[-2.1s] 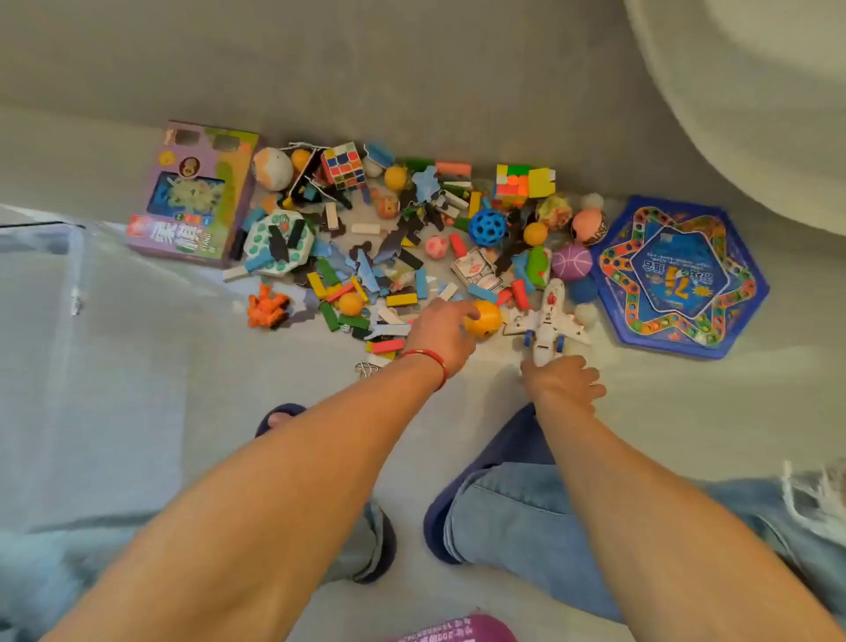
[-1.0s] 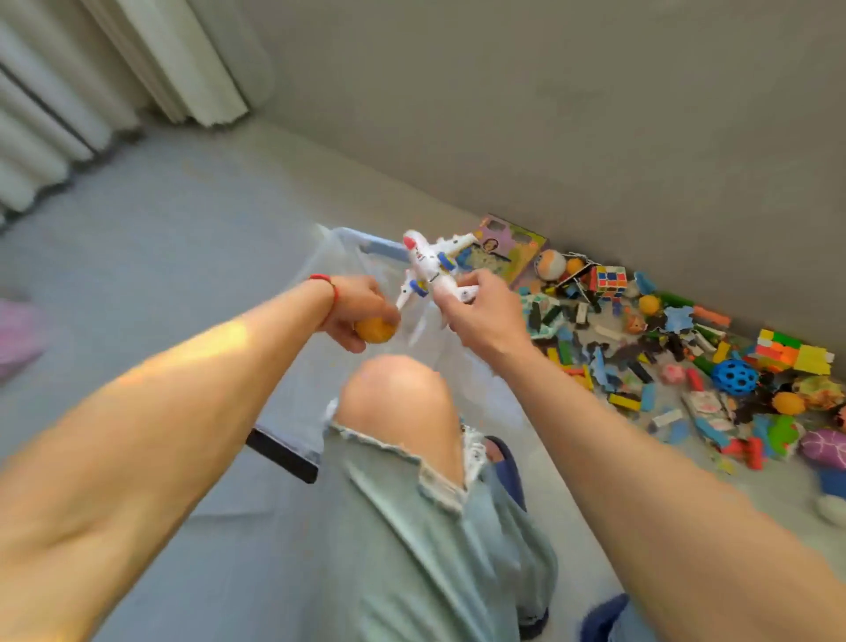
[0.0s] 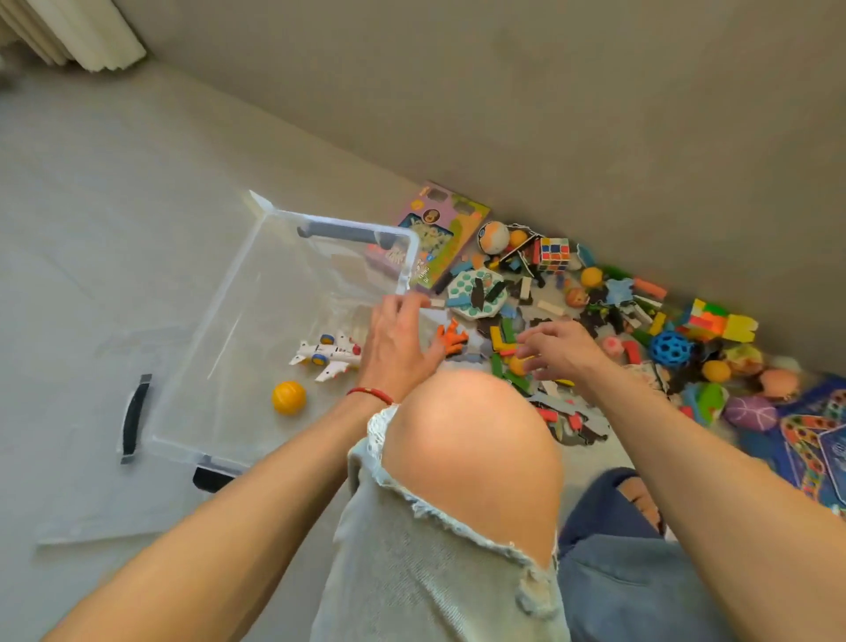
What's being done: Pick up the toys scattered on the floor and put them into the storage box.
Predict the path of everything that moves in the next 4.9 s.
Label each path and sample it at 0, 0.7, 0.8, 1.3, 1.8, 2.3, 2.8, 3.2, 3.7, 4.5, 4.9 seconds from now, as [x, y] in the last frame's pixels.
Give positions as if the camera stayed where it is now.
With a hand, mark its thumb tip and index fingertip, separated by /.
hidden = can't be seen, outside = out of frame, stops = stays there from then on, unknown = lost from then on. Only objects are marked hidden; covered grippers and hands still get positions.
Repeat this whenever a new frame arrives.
white octagonal toy with teal dots: [476, 293] [477, 294] [479, 298] [497, 263] [313, 309] [334, 336] [343, 328] stops
bunch of sea animal cutouts and red block: hidden hidden hidden hidden hidden hidden [555, 407] [555, 407] [548, 414] [561, 403] [620, 412]
left hand: [431, 338]/[419, 308] [476, 298]/[466, 288] [482, 294]/[468, 289] [475, 253]/[479, 252] [282, 328]/[284, 312] [308, 346]/[315, 344] [445, 296]/[458, 285] [529, 421]/[529, 393] [534, 429]/[537, 390] [534, 427]/[539, 391] [536, 413]/[532, 401]
right hand: [529, 337]/[519, 342] [498, 296]/[510, 293] [502, 301]/[510, 295] [538, 260]/[537, 244] [385, 274]/[379, 270] [440, 314]/[425, 314] [527, 302]/[515, 303] [574, 420]/[572, 391] [540, 427]/[548, 402] [571, 416]/[566, 390] [606, 383]/[603, 383]

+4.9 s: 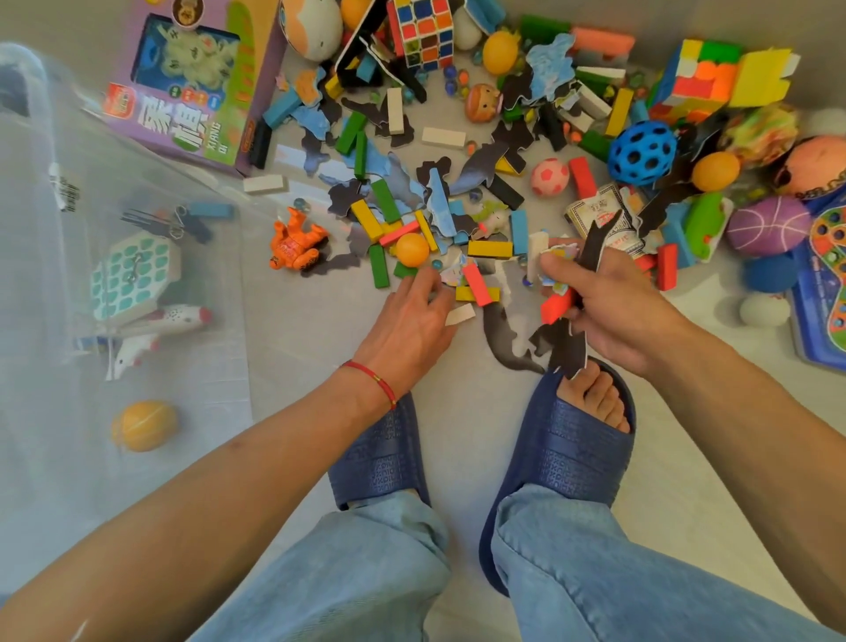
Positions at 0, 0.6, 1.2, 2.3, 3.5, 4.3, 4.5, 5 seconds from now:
bunch of white and black blocks: [457, 314] [200, 278] hidden hidden hidden outside hidden hidden
bunch of sea animal cutouts and red block: [566, 302] [342, 234] hidden hidden hidden hidden hidden hidden
bunch of yellow and red blocks: [477, 287] [477, 287] [477, 287] [477, 287] [458, 282] [257, 368] outside hidden
bunch of dark cutouts and white block: hidden hidden hidden [526, 333] [520, 286] [498, 205] [201, 216] [123, 315]
left hand: [450, 320]/[442, 304] [178, 264]/[173, 216] outside [429, 349]/[419, 340] [444, 262]/[456, 278] [253, 291]/[285, 282] outside outside
right hand: [540, 254]/[537, 253] [294, 195]/[298, 209] outside [527, 341]/[544, 339] [531, 296]/[536, 274] [422, 224]/[432, 228] outside outside

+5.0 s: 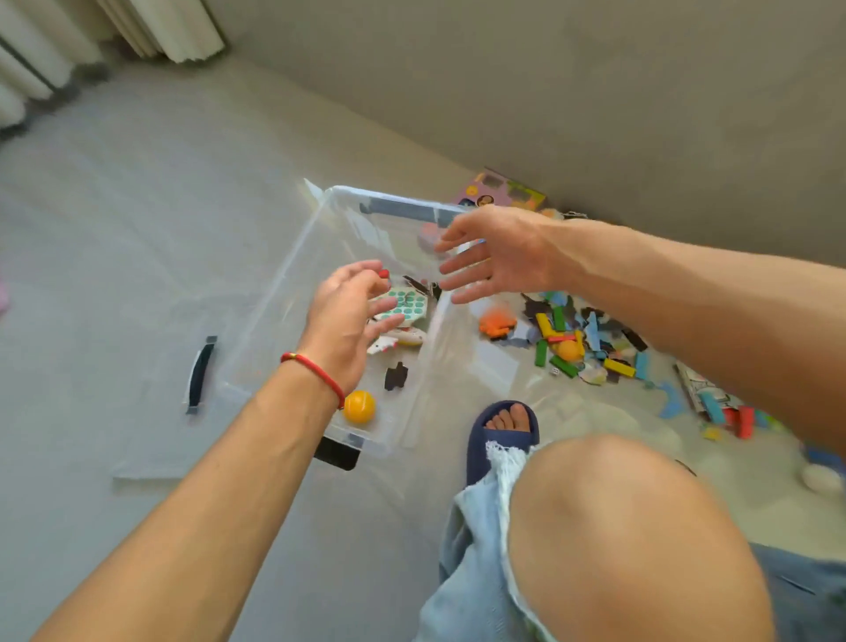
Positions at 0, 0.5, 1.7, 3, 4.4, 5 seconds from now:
orange toy tiger: [497, 322] [503, 326] [492, 358] [512, 370] [344, 359] [344, 359]
small orange ball: [568, 349] [568, 349] [601, 364] hidden hidden [380, 423]
bunch of dark cutouts and white block: [447, 315] [386, 341] hidden hidden hidden hidden
left hand: [377, 281]/[385, 270] [517, 332]/[517, 316] [517, 355]/[519, 342] [561, 352]/[545, 350] [511, 338]/[519, 326] [520, 356]/[510, 340]
right hand: [447, 243]/[440, 257] [608, 352]/[602, 339] [588, 363]/[588, 345] [588, 376]/[588, 365] [594, 323]/[597, 334] [596, 380]/[579, 359]

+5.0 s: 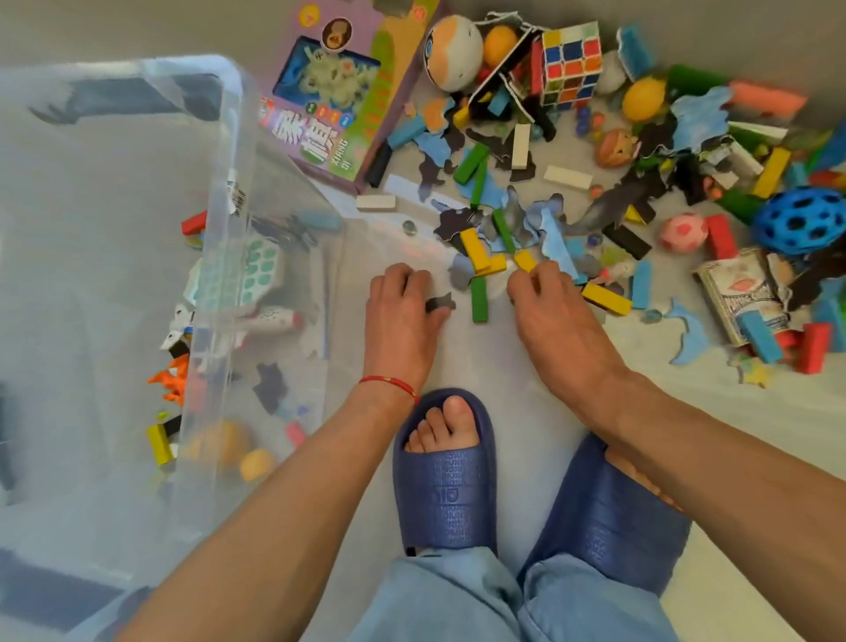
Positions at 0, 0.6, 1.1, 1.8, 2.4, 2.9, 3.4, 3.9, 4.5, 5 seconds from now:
bunch of green and yellow blocks: [526, 263] [485, 282] [531, 262] [487, 249] [566, 278] [316, 241] hidden hidden hidden hidden
bunch of dark cutouts and yellow block: [440, 303] [426, 293] [458, 260] [464, 272] [477, 271] [158, 388] [58, 582] hidden hidden hidden
bunch of blue and yellow blocks with cutout: hidden hidden hidden hidden hidden hidden hidden [607, 299] [652, 288] [725, 297]
left hand: [442, 310]/[422, 286] [440, 294]/[419, 297] [443, 275]/[457, 230] [457, 280]/[452, 275] [488, 282]/[466, 267] [163, 349]/[82, 307] outside [534, 350]/[550, 329] [561, 344]/[563, 320] [553, 335]/[568, 322]
right hand: [563, 323]/[532, 297] [480, 292]/[501, 270] [530, 272]/[536, 253] [494, 250]/[507, 219] [553, 257]/[544, 269] [198, 174]/[238, 209] outside/[76, 253] [629, 311]/[623, 296] [647, 304]/[652, 257] [685, 300]/[705, 285]

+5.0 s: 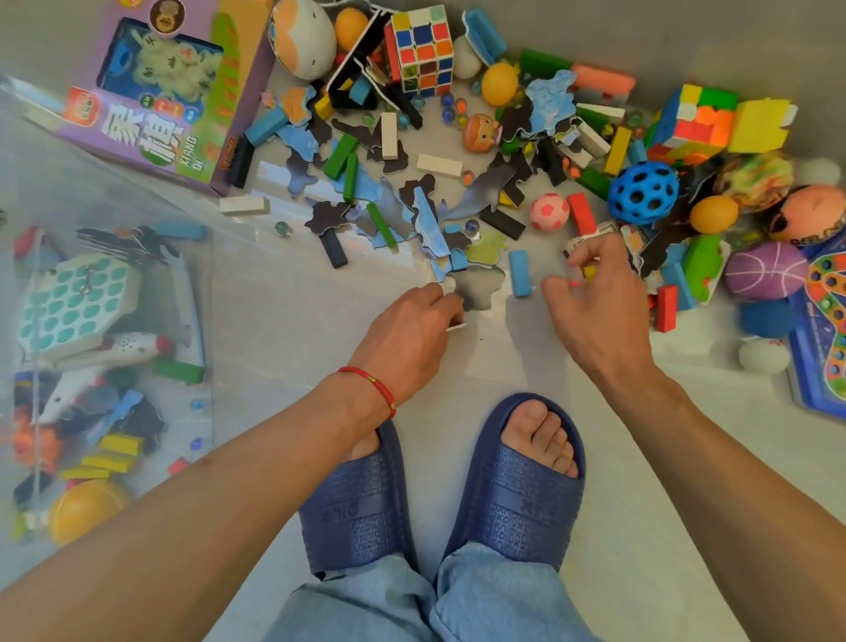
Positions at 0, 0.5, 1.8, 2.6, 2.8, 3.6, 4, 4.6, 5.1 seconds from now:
bunch of blue and black sea animal cutouts: [430, 228] [428, 230] [386, 314] outside hidden hidden hidden hidden hidden
bunch of blue and yellow blocks with cutout: [587, 271] [527, 267] [521, 311] hidden hidden hidden hidden hidden hidden
blue block with small cutouts: hidden hidden [443, 277] [443, 277] [443, 277] [446, 271] [427, 285] [362, 268] [296, 251]
bunch of flat cutouts with green piece: hidden hidden [478, 251] [478, 251] [478, 251] [485, 299] [501, 285] [506, 228] [469, 208]
left hand: [443, 326]/[456, 311] [418, 235]/[408, 239] [406, 336]/[404, 321] outside outside [469, 282]/[421, 245] [423, 294]/[402, 256] [360, 210]/[356, 212] [329, 235]/[322, 257]
right hand: [555, 277]/[570, 262] [511, 256]/[532, 267] [500, 320]/[533, 313] outside [23, 165]/[114, 191] [490, 307]/[497, 297] [498, 288]/[505, 277] [478, 227]/[467, 240] [353, 219]/[402, 165]

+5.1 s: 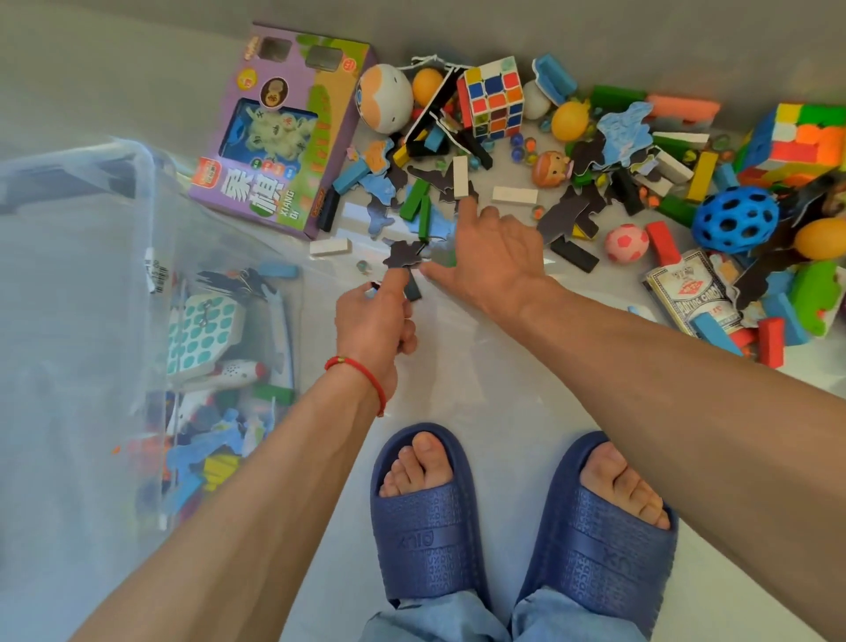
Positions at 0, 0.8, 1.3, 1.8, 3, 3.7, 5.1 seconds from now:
blue block with small cutouts: [375, 287] [129, 527] hidden hidden hidden hidden hidden
bunch of flat cutouts with green piece: [541, 245] [446, 205] hidden hidden hidden hidden hidden
white wooden block: [329, 246] [329, 246] [329, 246] [329, 246] hidden [376, 362] hidden
bunch of blue cutouts and black block: hidden hidden hidden [375, 277] [440, 328] [433, 342] [493, 287]
left hand: [405, 272]/[399, 293] [87, 441]/[112, 484] outside [346, 322]/[342, 288] [365, 303]/[362, 292] [360, 329]/[380, 335] [463, 283]/[458, 286]
right hand: [425, 255]/[471, 204] [388, 139]/[429, 218] outside [456, 275]/[457, 262] [458, 331]/[444, 310] [433, 312]/[426, 332] [476, 287]/[502, 290]

